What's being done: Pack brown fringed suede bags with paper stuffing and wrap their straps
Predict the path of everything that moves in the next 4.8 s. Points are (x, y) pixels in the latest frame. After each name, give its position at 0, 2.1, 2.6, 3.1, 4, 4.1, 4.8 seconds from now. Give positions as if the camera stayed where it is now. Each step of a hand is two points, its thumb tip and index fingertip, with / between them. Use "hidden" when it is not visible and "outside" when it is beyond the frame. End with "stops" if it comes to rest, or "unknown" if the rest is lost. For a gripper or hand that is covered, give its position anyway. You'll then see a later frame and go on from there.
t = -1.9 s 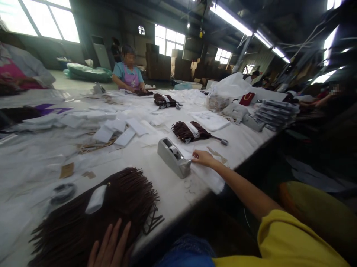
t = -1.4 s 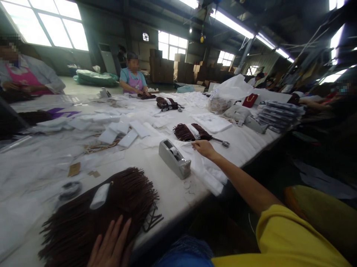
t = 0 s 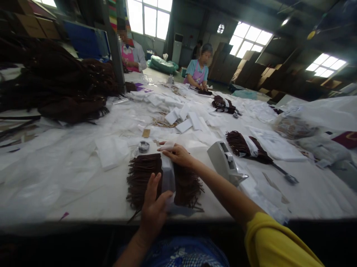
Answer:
brown fringed suede bag: (163, 180) (163, 180) (165, 182) (161, 171) (171, 174) stops
long white tissue paper strip: (168, 176) (166, 173) (166, 175) (165, 164) (171, 174) stops
left hand: (165, 197)/(172, 195) (160, 208)/(176, 187) (161, 206)/(176, 188) (164, 189)/(170, 172) (167, 192)/(174, 176) (167, 192)/(174, 176) (168, 203)/(175, 183)
right hand: (163, 152)/(158, 151) (184, 155)/(181, 148) (182, 149)/(183, 148) (175, 164)/(170, 165) (193, 197)/(189, 196) (191, 184)/(183, 182) (184, 202)/(169, 191)

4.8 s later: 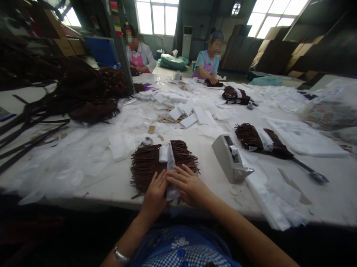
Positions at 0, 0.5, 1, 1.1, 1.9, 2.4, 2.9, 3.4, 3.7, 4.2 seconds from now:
brown fringed suede bag: (163, 166) (164, 165) (165, 164) (166, 175) stops
long white tissue paper strip: (170, 165) (167, 161) (167, 164) (167, 166) (169, 172) (169, 171) (169, 173) (170, 186) (169, 184) (169, 180)
left hand: (167, 191)/(172, 174) (160, 171)/(160, 155) (159, 170)/(161, 157) (160, 170)/(161, 157) (163, 198)/(173, 184) (160, 200)/(172, 185) (165, 200)/(172, 185) (167, 196)/(173, 183) (168, 197)/(174, 187) (164, 211)/(174, 200)
right hand: (180, 191)/(165, 180) (178, 178)/(167, 174) (172, 192)/(162, 191) (171, 194)/(162, 192) (183, 210)/(180, 200) (201, 203)/(200, 196) (179, 225)/(177, 213) (174, 234)/(174, 235) (170, 260)/(176, 261) (168, 158)/(163, 153)

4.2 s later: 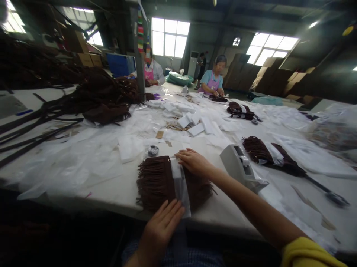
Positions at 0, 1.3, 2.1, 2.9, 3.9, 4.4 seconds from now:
long white tissue paper strip: (180, 185) (180, 183) (182, 193) stops
right hand: (179, 162)/(173, 157) (200, 240)/(196, 230) (188, 264)/outside (218, 237)/(200, 217) (175, 183)/(171, 166) (208, 238)/(193, 228)

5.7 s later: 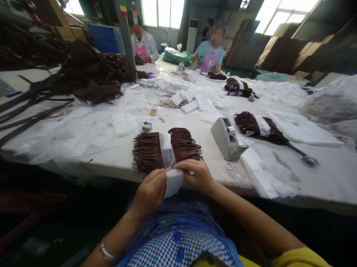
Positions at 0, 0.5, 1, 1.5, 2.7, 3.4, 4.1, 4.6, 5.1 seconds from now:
piece of clear tape: hidden hidden hidden hidden hidden (238, 151) (162, 138) hidden hidden
left hand: (163, 183)/(169, 171) (167, 173)/(166, 161) (168, 167)/(168, 164) (168, 166)/(171, 147) (169, 165)/(172, 148) (169, 165)/(172, 147) (169, 170)/(173, 147) (169, 169)/(173, 147) (170, 173)/(173, 158)
right hand: (180, 170)/(173, 169) (166, 147)/(167, 148) (166, 143)/(171, 148) (167, 138)/(172, 148) (253, 140)/(250, 141) (240, 154)/(236, 153) (162, 138)/(164, 136) (165, 128)/(167, 125) (176, 139)/(169, 130)

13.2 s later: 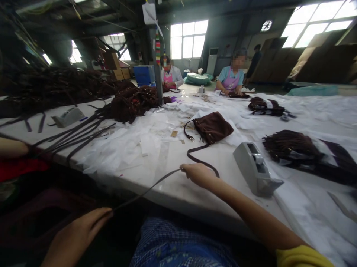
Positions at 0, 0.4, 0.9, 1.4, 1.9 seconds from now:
small white tissue paper piece: hidden hidden (138, 157) (130, 175) (121, 170)
left hand: (111, 217)/(114, 210) (140, 211)/(143, 205) (148, 156)/(145, 158) (131, 171)/(130, 163) (124, 155)/(123, 147)
right hand: (186, 174)/(178, 170) (160, 206)/(149, 197) (171, 168)/(166, 177) (179, 159)/(174, 158) (176, 163)/(171, 163)

